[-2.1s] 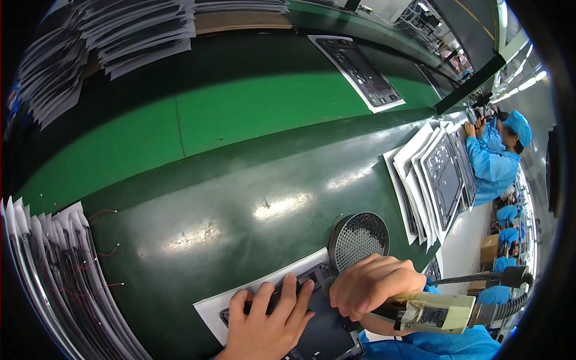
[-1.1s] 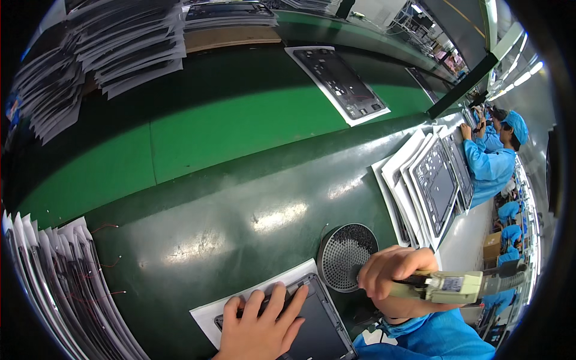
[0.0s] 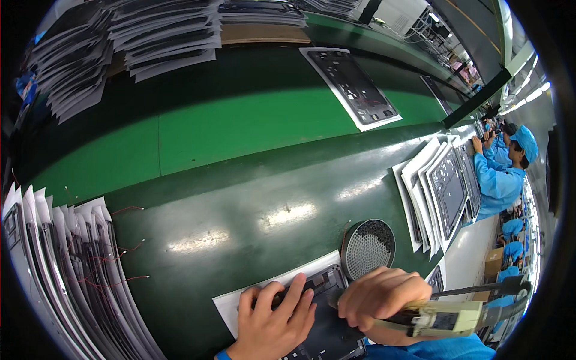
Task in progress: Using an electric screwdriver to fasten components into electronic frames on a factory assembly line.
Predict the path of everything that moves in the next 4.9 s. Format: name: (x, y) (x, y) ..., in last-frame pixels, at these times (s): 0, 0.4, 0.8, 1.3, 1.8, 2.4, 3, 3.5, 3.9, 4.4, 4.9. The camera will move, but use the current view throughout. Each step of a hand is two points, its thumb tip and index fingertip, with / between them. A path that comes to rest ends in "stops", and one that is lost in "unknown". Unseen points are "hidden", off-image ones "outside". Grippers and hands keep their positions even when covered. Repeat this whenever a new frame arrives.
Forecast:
pale yellow electric screwdriver: (434, 319) (383, 322) (379, 328) (455, 287) (421, 307) (405, 298) (438, 283) (521, 207) (464, 193) (437, 170) (435, 166)
dark tablet frame on white sheet: (315, 322) (315, 322) (315, 322) (315, 322) (312, 330) (303, 325) hidden hidden hidden hidden hidden
left hand: (311, 309)/(306, 293) (312, 308)/(308, 294) (314, 309)/(311, 293) (308, 306)/(305, 290) outside/(268, 343) outside/(260, 347) unknown
right hand: (410, 336)/(378, 312) (420, 334)/(343, 298) (358, 334)/(337, 306) (472, 288)/(392, 279) (435, 278)/(386, 322) (416, 266)/(378, 309) (444, 255)/(411, 290) (515, 202)/(500, 201) (469, 199)/(432, 172) (448, 175)/(423, 164) (445, 175)/(418, 162)

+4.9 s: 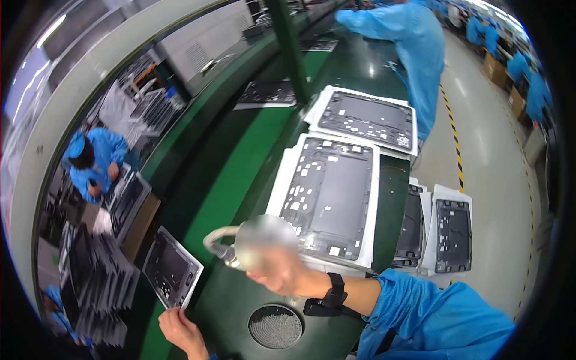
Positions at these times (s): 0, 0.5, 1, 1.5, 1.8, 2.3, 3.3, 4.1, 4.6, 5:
pale yellow electric screwdriver: (248, 257) (270, 252) (272, 243) (297, 263) (309, 261) (304, 271) (292, 292) stops
dark tablet frame on white sheet: (172, 269) outside outside outside stops
small black component: hidden (161, 252) (161, 252) (161, 252) (161, 252) (161, 252) (160, 274) outside (258, 353) (251, 353)
left hand: (185, 312)/(180, 310) outside outside outside/(244, 354) outside/(244, 355) outside/(251, 357) outside/(251, 357) outside/(249, 359) stops
right hand: (246, 271)/(246, 254) (279, 247)/(260, 237) (283, 221)/(260, 233) (306, 238)/(276, 226) (302, 248)/(293, 258) (245, 280)/(231, 284) (161, 279)/(162, 272) outside (260, 356)/(262, 350) (256, 356)/(250, 349)

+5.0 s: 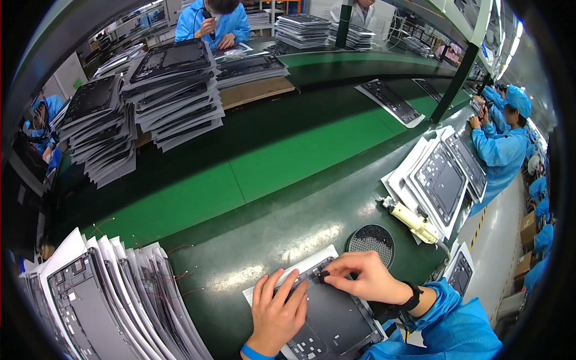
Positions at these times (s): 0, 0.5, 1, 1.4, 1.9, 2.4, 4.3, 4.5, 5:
small black component: (324, 275) (319, 303) (319, 299) (313, 302) (324, 278) (311, 275) stops
left hand: (303, 297)/(305, 285) (323, 309)/(319, 293) (322, 312)/(322, 307) (315, 309)/(318, 309) (311, 305)/(314, 300) (302, 299)/(303, 287) stops
right hand: (330, 280)/(327, 269) (333, 300)/(325, 297) (327, 298)/(324, 291) (326, 306)/(324, 297) (336, 286)/(331, 277) (334, 285)/(325, 272) stops

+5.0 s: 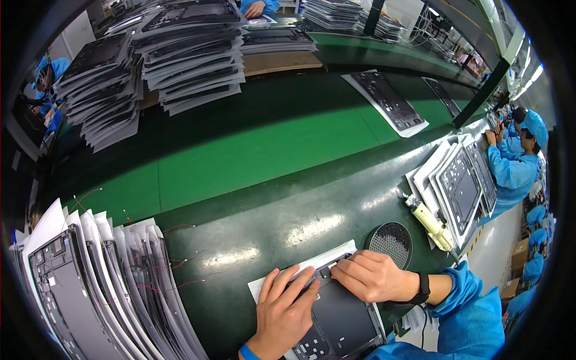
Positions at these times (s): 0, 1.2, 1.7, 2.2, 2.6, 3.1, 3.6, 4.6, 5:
pale yellow electric screwdriver: (430, 224) (430, 224) (430, 224) (430, 224) (489, 243) (477, 216) (471, 208) (486, 209) (470, 242)
round perforated screw tray: (389, 247) (389, 247) (389, 247) (389, 247) (389, 247) (389, 247) (398, 246) (407, 238) (407, 238)
left hand: (313, 297)/(318, 283) (320, 298)/(326, 277) (324, 289)/(326, 272) (319, 274)/(312, 261) (312, 278)/(307, 265) (318, 292)/(322, 275) (406, 278)/(409, 241) (327, 294)/(335, 271) (331, 293)/(337, 271)
right hand: (346, 280)/(339, 269) (353, 281)/(341, 268) (425, 287)/(420, 291) (455, 279)/(451, 263) (508, 269)/(507, 254) (492, 231)/(452, 220) (489, 224)/(454, 194) (502, 234)/(459, 202) (431, 248)/(437, 229)

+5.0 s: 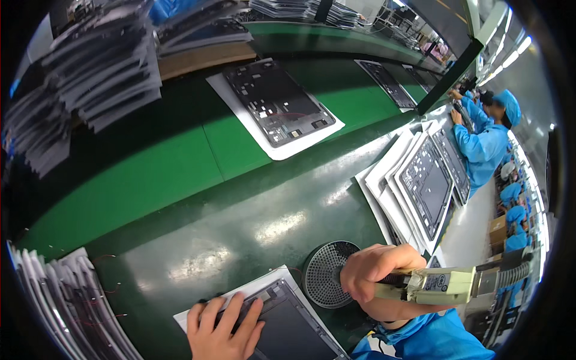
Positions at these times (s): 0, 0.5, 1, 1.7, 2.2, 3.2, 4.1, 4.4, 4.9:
pale yellow electric screwdriver: (429, 285) (408, 265) (414, 262) (425, 290) (409, 282) (402, 265) (425, 216) (427, 219) (405, 244)
left hand: (257, 324)/(257, 302) (275, 325)/(277, 306) (287, 317)/(289, 299) (301, 305)/(303, 290) (309, 297)/(311, 282) (321, 278)/(323, 264) (324, 269)/(324, 259) (324, 265)/(325, 256) (328, 257)/(329, 247)
right hand: (368, 290)/(374, 271) (454, 288)/(374, 255) (451, 281)/(378, 251) (436, 299)/(387, 274) (368, 293)/(361, 275) (404, 278)/(360, 258) (447, 233)/(398, 206) (445, 236)/(404, 209) (421, 255)/(370, 235)

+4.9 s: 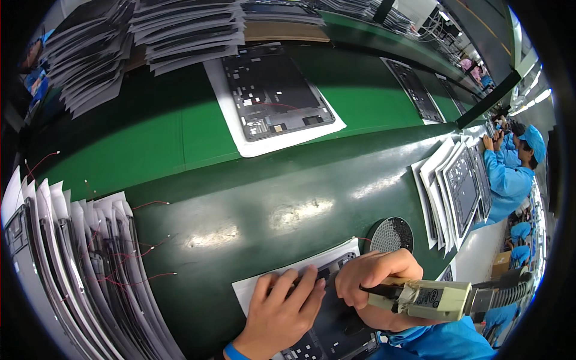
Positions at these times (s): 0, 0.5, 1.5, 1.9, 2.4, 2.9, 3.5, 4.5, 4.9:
pale yellow electric screwdriver: (425, 299) (409, 291) (431, 272) hidden (513, 298) (467, 182) (461, 181) (458, 181) (462, 184)
dark tablet frame on white sheet: (322, 313) (322, 313) (294, 335) (58, 308) hidden hidden hidden hidden hidden
dark tablet frame on white sheet: (275, 93) (275, 93) (275, 93) (275, 93) (275, 93) (216, 107) (271, 207) (346, 312) (346, 312)
left hand: (312, 296)/(316, 282) (322, 292)/(322, 283) outside unknown
right hand: (447, 320)/(371, 278) (380, 291)/(352, 271) (452, 256)/(417, 281) unknown

